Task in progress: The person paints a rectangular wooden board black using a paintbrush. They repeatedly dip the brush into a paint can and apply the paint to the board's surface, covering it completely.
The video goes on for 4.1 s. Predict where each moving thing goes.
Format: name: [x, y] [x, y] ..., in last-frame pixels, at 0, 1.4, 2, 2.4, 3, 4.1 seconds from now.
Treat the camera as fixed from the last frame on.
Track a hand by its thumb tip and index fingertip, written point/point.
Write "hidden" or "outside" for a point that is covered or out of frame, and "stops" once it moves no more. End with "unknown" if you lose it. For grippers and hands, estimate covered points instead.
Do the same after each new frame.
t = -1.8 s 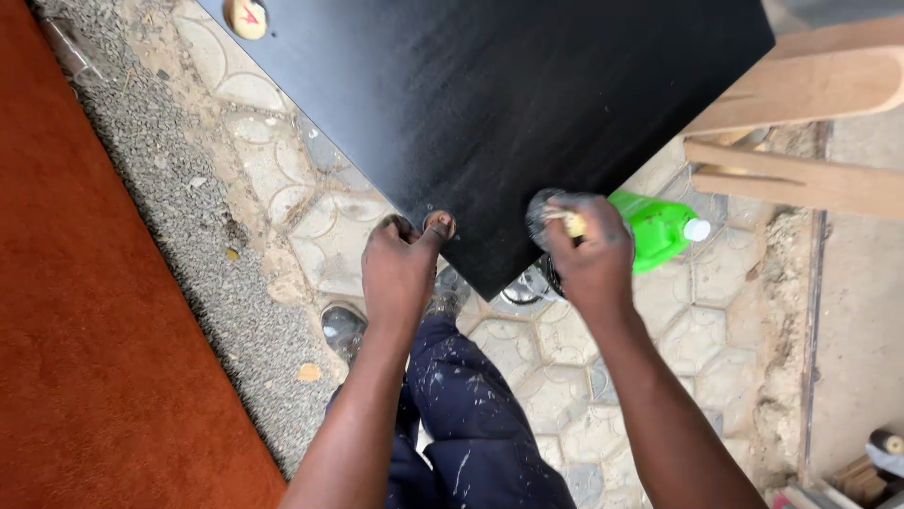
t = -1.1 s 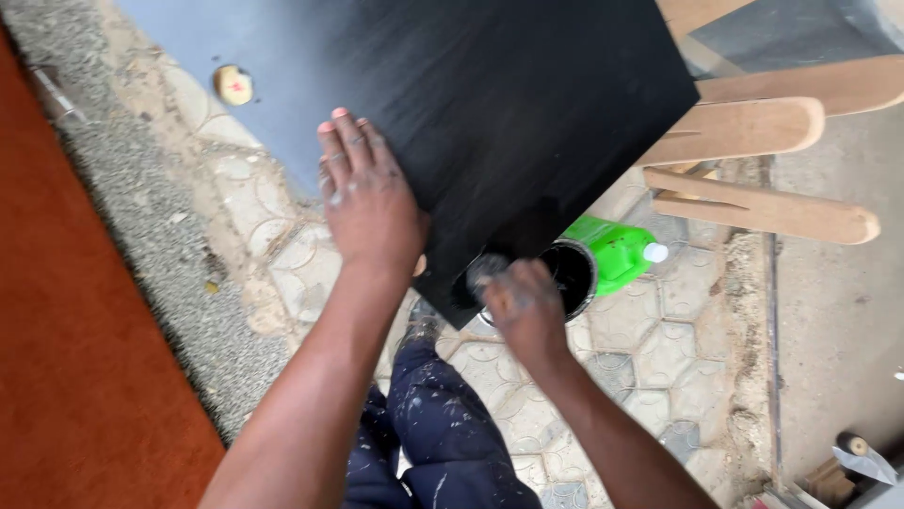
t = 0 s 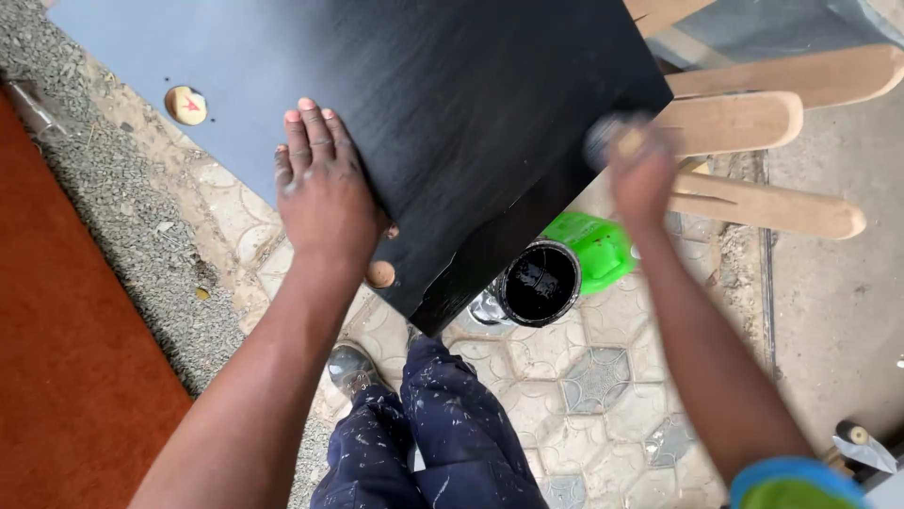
paint-soaked yellow sponge applicator: [612, 141] [394, 358] [591, 131] [471, 233] hidden [480, 344]
left hand: [391, 228]/[325, 110] [369, 202]/[323, 111] [361, 188]/[326, 119] [355, 182]/[327, 115] [348, 166]/[328, 118] [414, 263]/[402, 255]
right hand: [608, 147]/[618, 131] [404, 366]/[404, 367] [586, 121]/[612, 115] [488, 234]/[496, 222] [397, 325]/[392, 325] [460, 339]/[469, 339]

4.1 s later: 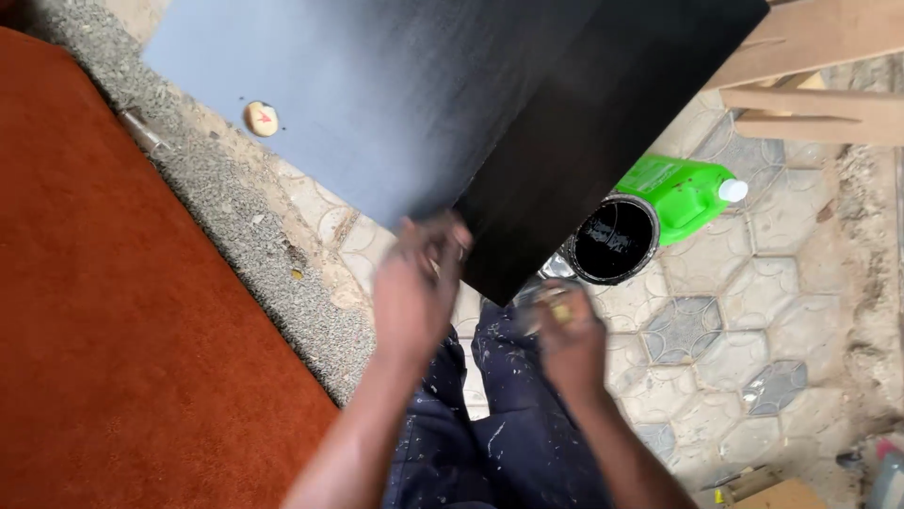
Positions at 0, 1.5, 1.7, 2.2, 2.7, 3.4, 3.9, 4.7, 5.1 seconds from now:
paint-soaked yellow sponge applicator: [545, 304] [588, 260] [606, 256] [602, 204] [517, 133] outside [452, 208] [505, 102] [463, 133]
left hand: [470, 235]/[458, 226] [554, 254]/[553, 251] [562, 258]/[562, 257] [509, 257]/[502, 281] [437, 39]/[425, 103] [428, 14]/[406, 91] [422, 7]/[408, 89] [408, 1]/[414, 89] outside/[406, 84]
right hand: [525, 301]/[534, 300] [588, 244]/[585, 241] [607, 245]/[596, 238] [620, 189]/[603, 168] [506, 122]/[524, 112] outside [478, 218]/[477, 224] [521, 123]/[534, 109] [462, 131]/[472, 117]

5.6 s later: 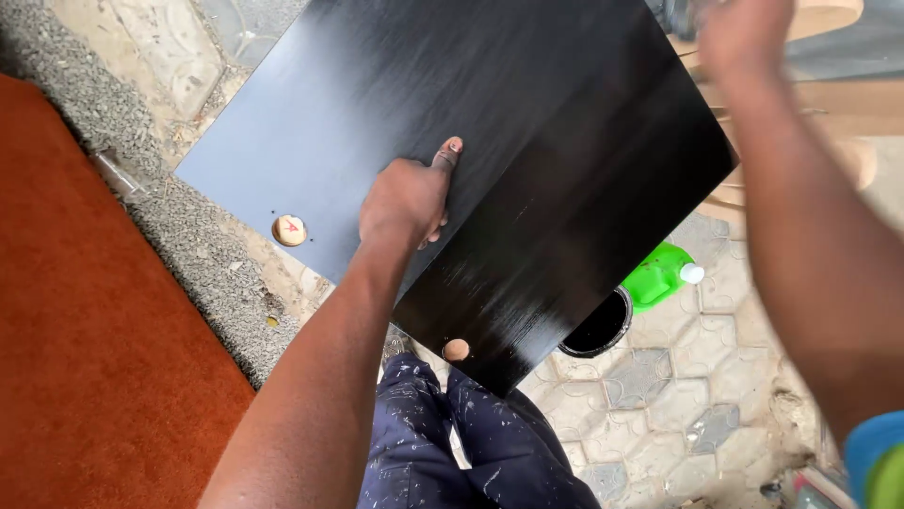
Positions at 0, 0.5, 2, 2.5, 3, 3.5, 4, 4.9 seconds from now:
paint-soaked yellow sponge applicator: [678, 14] [397, 349] [583, 320] [577, 338] [578, 334] [643, 358] [519, 204] [422, 254]
left hand: [458, 146]/[452, 222] [468, 135]/[455, 217] [574, 367]/[559, 351] [544, 345]/[554, 337] [544, 343]/[551, 335] [574, 438]/[581, 451] [379, 332]/[379, 326] [321, 233]/[277, 248]
right hand: [691, 20]/[721, 16] [388, 383]/[390, 379] [586, 300]/[586, 307] [576, 324]/[571, 316] [578, 316]/[572, 323] [652, 360]/[636, 327] [530, 197]/[526, 180] [436, 241]/[451, 253]

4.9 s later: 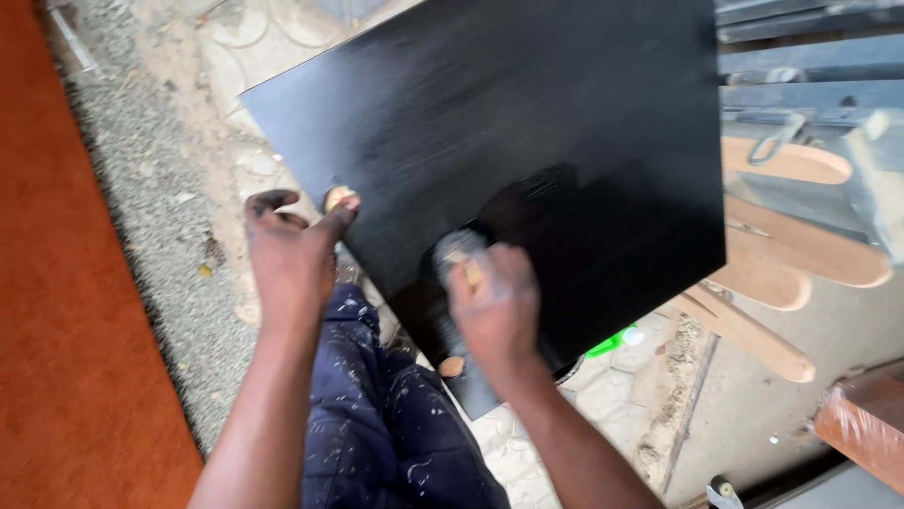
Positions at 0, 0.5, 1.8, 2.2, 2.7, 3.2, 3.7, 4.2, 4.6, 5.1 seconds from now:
paint-soaked yellow sponge applicator: [459, 259] [596, 202] [739, 95] [357, 283] [579, 159] [702, 74] [335, 241] [357, 260] [377, 276] [589, 394]
left hand: [365, 206]/[302, 204] [365, 202]/[308, 200] [354, 198]/[318, 192] [361, 196]/[307, 176] [351, 208]/[281, 184] [352, 203]/[259, 156] [323, 172]/[222, 154] [284, 151]/[185, 144] [366, 222]/[305, 160] [622, 457]/[596, 461]
right hand: [477, 250]/[491, 268] [580, 201]/[596, 200] [722, 95]/[743, 90] [383, 286]/[391, 303] [560, 164]/[589, 152] [682, 66]/[710, 80] [346, 250]/[350, 257] unknown

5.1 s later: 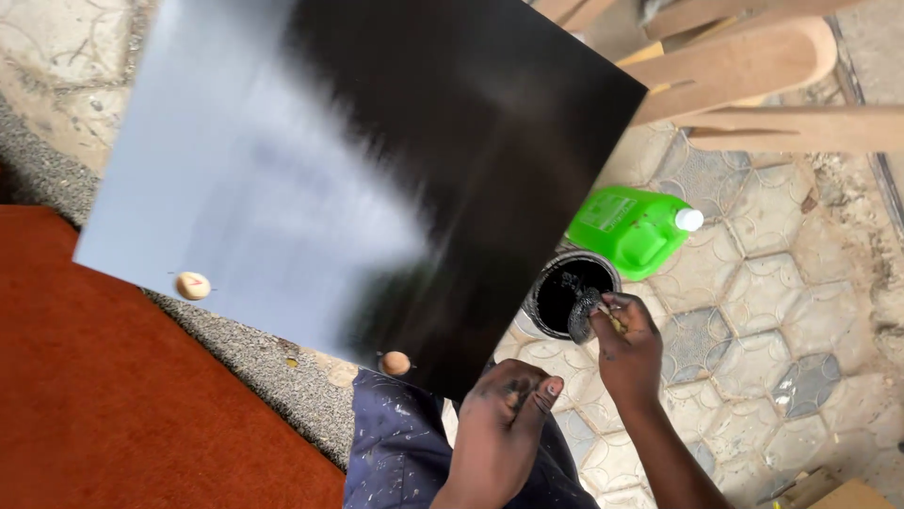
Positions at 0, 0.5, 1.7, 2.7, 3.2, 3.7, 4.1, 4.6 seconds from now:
paint-soaked yellow sponge applicator: [590, 317] [568, 287] [568, 303] [606, 323] [355, 214] [218, 110] [215, 115] outside
left hand: [552, 380]/[546, 394] [584, 380]/[564, 356] [538, 340]/[535, 330] [563, 374]/[574, 386] [305, 363]/[308, 398] [192, 335]/[202, 326] [130, 324]/[113, 375] [81, 312]/[96, 349]
right hand: [595, 311]/[600, 299] [570, 285]/[573, 278] [571, 293]/[575, 292] [600, 303]/[587, 295] [361, 206]/[346, 192] [211, 111]/[221, 103] [206, 120]/[220, 115] outside

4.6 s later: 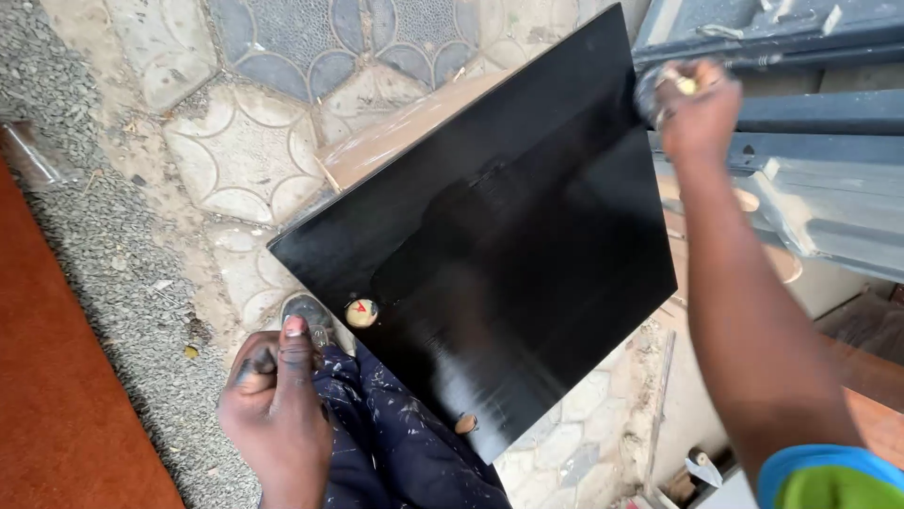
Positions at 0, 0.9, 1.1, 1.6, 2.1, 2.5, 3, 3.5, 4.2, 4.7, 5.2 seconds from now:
paint-soaked yellow sponge applicator: [667, 92] [611, 124] [344, 287] [667, 85] [464, 183] [479, 163] [619, 47] [238, 271] [532, 388] [557, 430] [511, 352]
left hand: [292, 323]/[312, 374] [240, 326]/[251, 311] [227, 327]/[231, 303] [213, 336]/[219, 308] [206, 325]/[207, 287] [188, 336]/[193, 298] [210, 324]/[216, 286] [128, 423]/[140, 372] [494, 478]/[492, 459] outside/[580, 507] [531, 492]/[522, 469]
right hand: [655, 84]/[665, 80] [599, 122]/[609, 112] [359, 284]/[377, 293] [648, 72]/[658, 69] [470, 177]/[486, 179] [474, 152]/[483, 143] [610, 34]/[620, 30] [260, 276]/[255, 258] [543, 399]/[551, 374] [560, 431]/[556, 419] [511, 352]/[511, 346]

